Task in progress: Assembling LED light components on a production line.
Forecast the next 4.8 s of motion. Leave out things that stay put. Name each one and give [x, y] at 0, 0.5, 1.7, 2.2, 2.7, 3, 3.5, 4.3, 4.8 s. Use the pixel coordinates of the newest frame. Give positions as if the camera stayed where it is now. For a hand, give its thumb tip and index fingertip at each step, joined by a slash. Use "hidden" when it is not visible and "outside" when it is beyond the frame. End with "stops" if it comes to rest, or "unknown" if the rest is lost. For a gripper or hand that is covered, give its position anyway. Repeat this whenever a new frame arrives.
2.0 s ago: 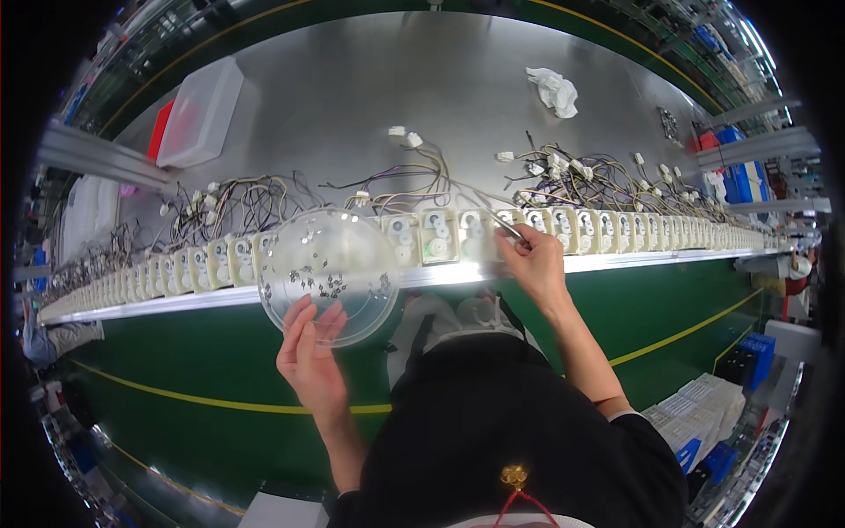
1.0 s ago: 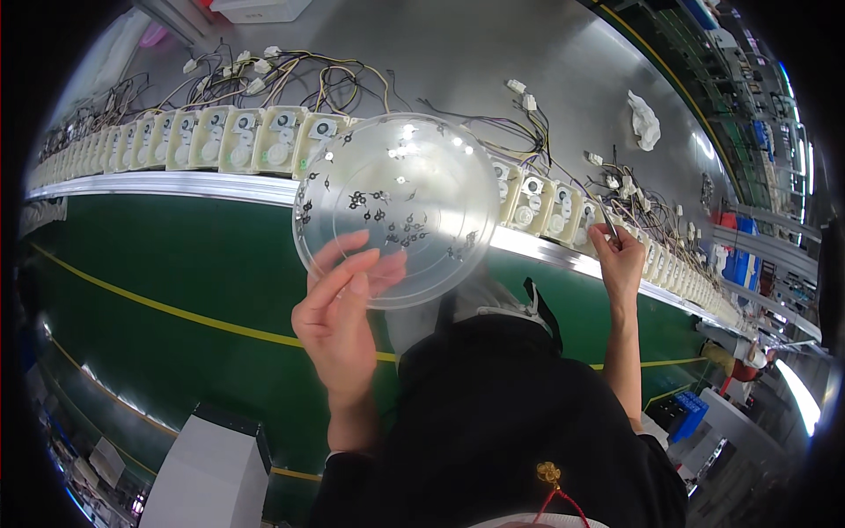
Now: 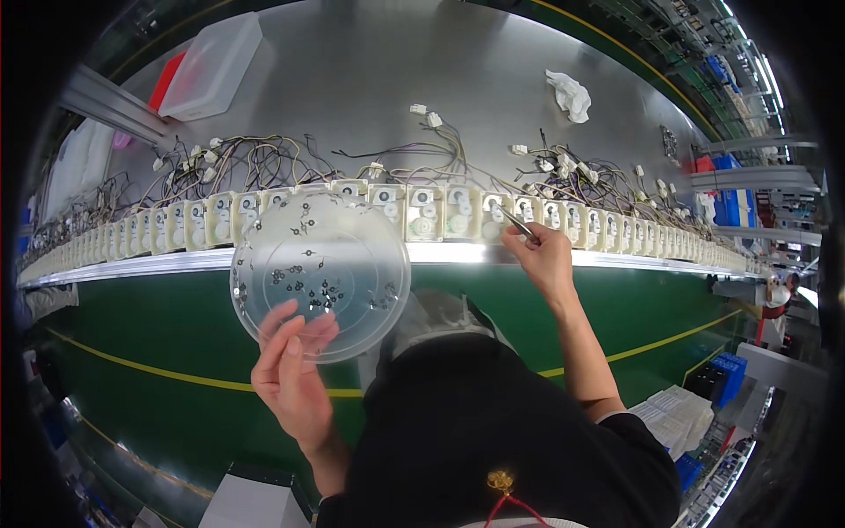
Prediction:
clear round plastic lid with small metal parts: [321, 277] [325, 299] [303, 235] [279, 229] [271, 245] [271, 251] [253, 262] [237, 260] [219, 256]
metal tweezers: [519, 226] [507, 223] [540, 237] [541, 237] [542, 232] [542, 232] [500, 229] [495, 226] [518, 227]
left hand: [292, 343]/[300, 317] [304, 368]/[307, 342] [254, 303]/[267, 276] [231, 294]/[245, 267] [233, 307]/[246, 285] [233, 314]/[245, 291] [221, 325]/[230, 302] [210, 319]/[219, 297] [203, 317]/[209, 297]
right hand: [510, 237]/[515, 232] [497, 238]/[504, 233] [528, 245]/[534, 241] [529, 242]/[534, 241] [533, 239]/[537, 239] [534, 238]/[537, 239] [485, 233]/[493, 233] [478, 233]/[487, 234] [498, 232]/[507, 227]

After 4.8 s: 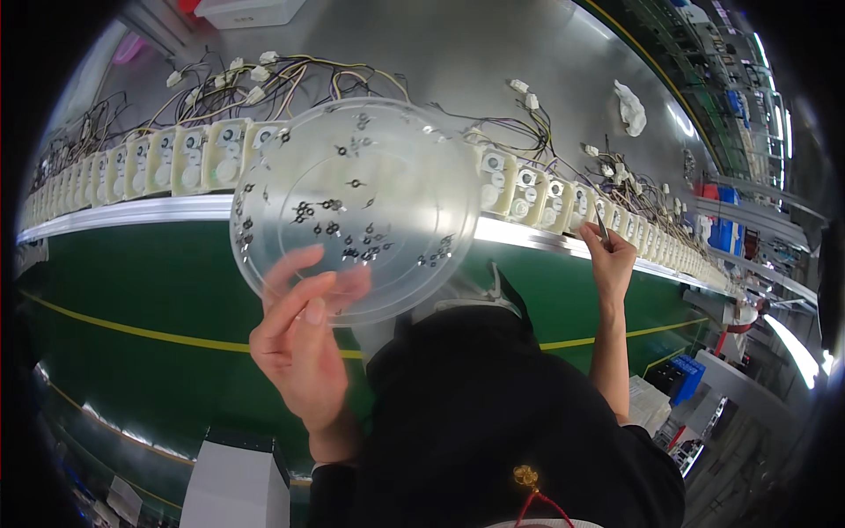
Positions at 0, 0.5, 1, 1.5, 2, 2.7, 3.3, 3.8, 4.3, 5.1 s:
clear round plastic lid with small metal parts: [355, 211] [357, 215] [359, 210] [364, 207] [365, 212] [365, 216] [363, 229] [355, 231] [341, 241] [319, 242]
metal tweezers: [602, 228] [596, 213] [595, 208] [590, 225] [582, 225] [576, 226] [559, 218] [557, 219] [527, 209] [495, 192]
left hand: [316, 305]/[330, 273] [309, 309]/[323, 272] [312, 303]/[323, 266] [314, 302]/[329, 264] [315, 306]/[332, 271] [311, 308]/[328, 274] [315, 310]/[330, 280] [308, 314]/[323, 284] [297, 324]/[312, 293] unknown
right hand: [586, 229]/[590, 226] [582, 215]/[586, 211] [583, 210]/[586, 210] [578, 229]/[579, 230] [573, 232]/[574, 232] [563, 231]/[565, 228] [547, 226]/[551, 226] [544, 227]/[548, 225] [519, 219]/[527, 217] [486, 202]/[502, 208]

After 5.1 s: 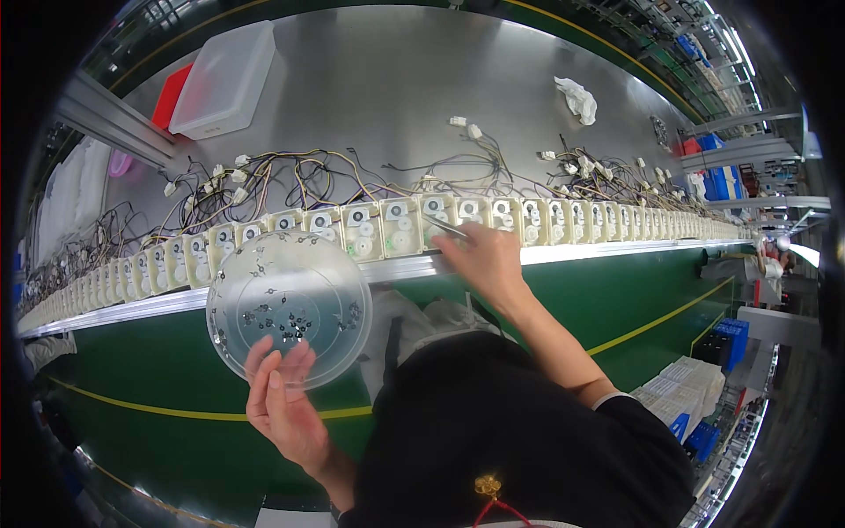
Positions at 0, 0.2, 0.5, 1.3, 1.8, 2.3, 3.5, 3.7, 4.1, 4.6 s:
clear round plastic lid with small metal parts: [297, 307] [293, 308] [288, 309] [395, 284] [449, 280] [464, 277] [470, 278] [469, 275] [464, 273] [463, 274]
metal tweezers: [448, 228] [446, 227] [447, 227] [471, 268] [515, 270] [510, 279] [528, 259] [564, 239] [561, 224] [560, 224]
right hand: [441, 240]/[460, 240] [441, 239]/[456, 238] [445, 238]/[459, 239] [487, 278]/[494, 275] [524, 284]/[529, 287] [523, 287]/[528, 289] [543, 267]/[544, 273] [571, 246]/[569, 252] [565, 232]/[566, 239] [565, 232]/[566, 240]

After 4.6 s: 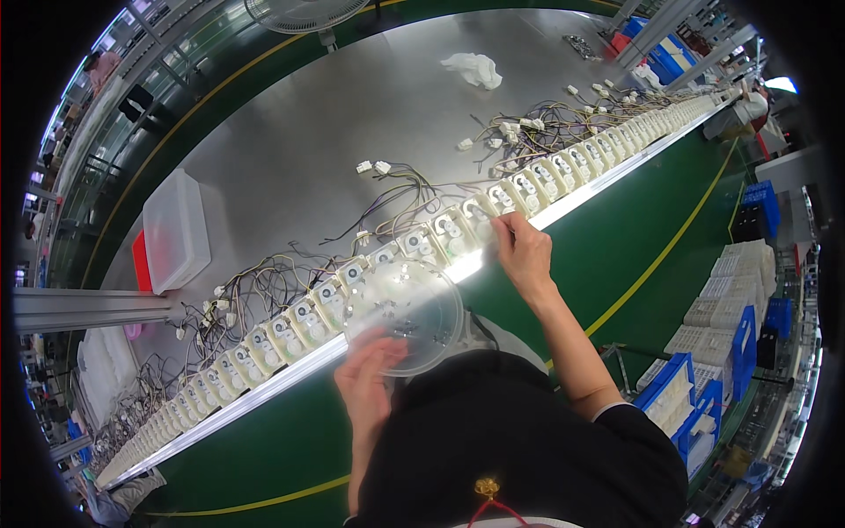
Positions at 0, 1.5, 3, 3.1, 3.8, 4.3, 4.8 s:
clear round plastic lid with small metal parts: [404, 318] [414, 319] [399, 324] [399, 324] [280, 231] [287, 197] [278, 195]
metal tweezers: [490, 216] [432, 299] [465, 231] [464, 230] [519, 187] [361, 164] [336, 169]
left hand: [380, 354]/[388, 341] [393, 352]/[403, 340] [377, 358]/[386, 346] [378, 358]/[387, 346] [249, 265]/[260, 251] [265, 210]/[271, 208] [257, 189]/[268, 186]
right hand: [497, 222]/[504, 228] [446, 299]/[453, 299] [476, 236]/[483, 237] [477, 236]/[484, 237] [530, 195]/[532, 197] [360, 168]/[366, 162] [342, 175]/[346, 164]

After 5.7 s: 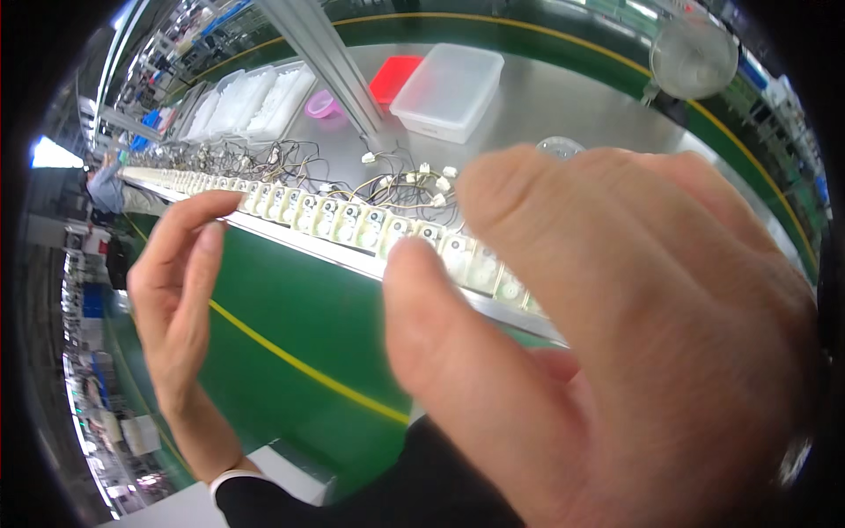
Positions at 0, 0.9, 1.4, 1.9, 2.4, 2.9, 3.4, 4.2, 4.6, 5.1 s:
left hand: [213, 228]/[230, 205] [100, 394]/[86, 385] [127, 419]/[116, 423] [92, 267]/[61, 261] [240, 126]/[243, 120] [287, 126]/[291, 127] [282, 120]/[276, 128] [280, 90]/[282, 102] [258, 92]/[254, 96] [236, 109]/[230, 120]
right hand: [638, 313]/[630, 243] [197, 191]/[165, 137] [204, 53]/[146, 20] [277, 62]/outside [359, 209]/[376, 168] [307, 294]/[327, 288] [321, 300]/[340, 298] [341, 307]/[354, 311] [488, 329]/[493, 332] [561, 304]/[565, 307]

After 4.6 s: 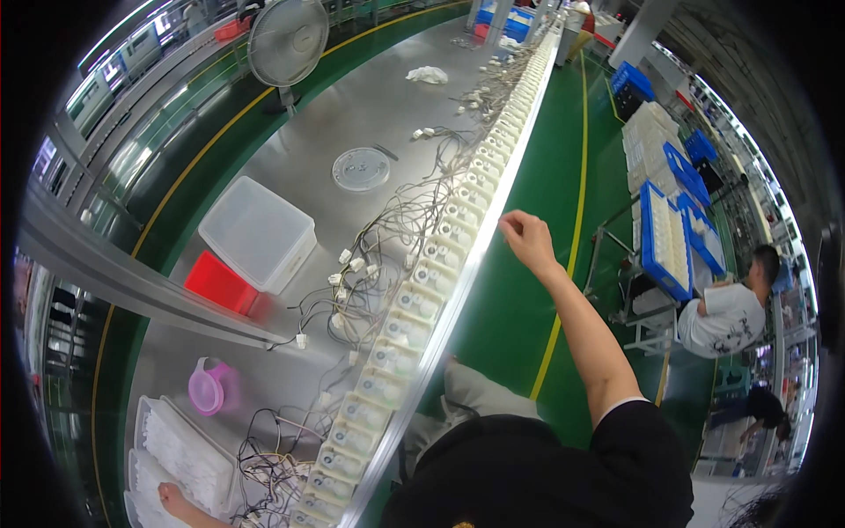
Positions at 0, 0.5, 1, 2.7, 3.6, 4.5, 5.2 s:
handful of small white plastic parts: hidden [216, 488] [338, 390] hidden [427, 330] [425, 339] [404, 374]
left hand: [159, 479]/[163, 486] [192, 481]/[205, 495] [288, 358]/[305, 375] unknown
right hand: [510, 230]/[510, 230] [488, 188]/[490, 186] [495, 188]/[495, 191] [499, 197]/[500, 196] [491, 215]/[493, 215] [480, 230]/[481, 228] [466, 264]/[467, 261]

